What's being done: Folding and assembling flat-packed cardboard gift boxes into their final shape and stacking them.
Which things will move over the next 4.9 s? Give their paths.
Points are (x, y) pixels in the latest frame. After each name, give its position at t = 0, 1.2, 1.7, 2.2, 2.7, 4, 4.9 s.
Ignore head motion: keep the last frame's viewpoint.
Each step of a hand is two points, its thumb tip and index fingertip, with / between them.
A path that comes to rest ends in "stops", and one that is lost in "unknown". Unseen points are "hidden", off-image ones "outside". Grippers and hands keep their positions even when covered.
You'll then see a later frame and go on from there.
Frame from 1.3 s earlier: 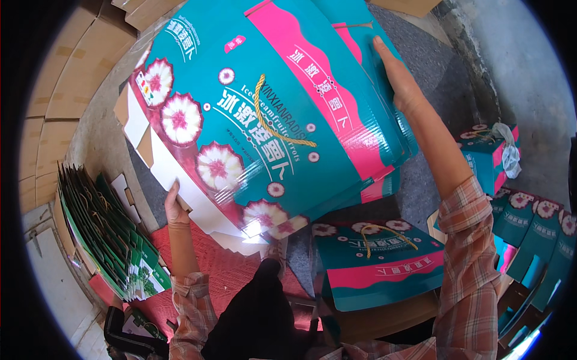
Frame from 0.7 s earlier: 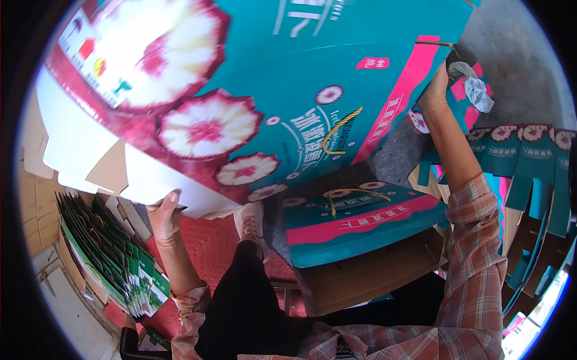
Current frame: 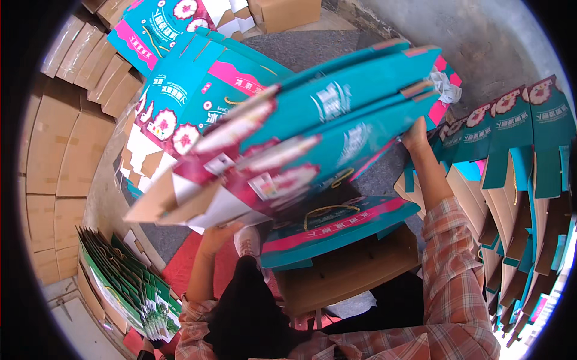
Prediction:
bunch of flat teal gift boxes: (293, 144) (350, 163) (347, 167) (333, 192) (338, 190) (335, 226) (357, 216)
left hand: (240, 223)/(238, 209) (268, 215)/(263, 191) (256, 212)/(257, 191) (262, 213)/(266, 184) (263, 216)/(264, 180) (196, 240)/(219, 185) (304, 162)/(313, 134)
right hand: (411, 99)/(398, 95) (451, 119)/(437, 110) (492, 120)/(480, 107) (421, 199)/(421, 176) (453, 179)/(455, 171) (436, 236)/(430, 219) (448, 251)/(450, 235)

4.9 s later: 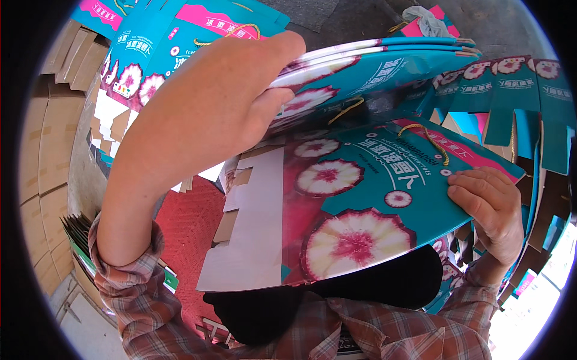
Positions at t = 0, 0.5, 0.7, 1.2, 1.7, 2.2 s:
bunch of flat teal gift boxes: (352, 157) (350, 161) (373, 176) (378, 147) (392, 143) (400, 147)
left hand: (281, 89)/(293, 54) (308, 139)/(296, 107) (335, 201)/(322, 114) (334, 196)/(322, 130) (312, 186)/(319, 137) (315, 193)/(316, 136)
right hand: (454, 208)/(457, 190) (439, 164)/(443, 121) (414, 221)/(422, 183) (430, 143)/(444, 144) (435, 157)/(459, 103) (437, 154)/(449, 135)

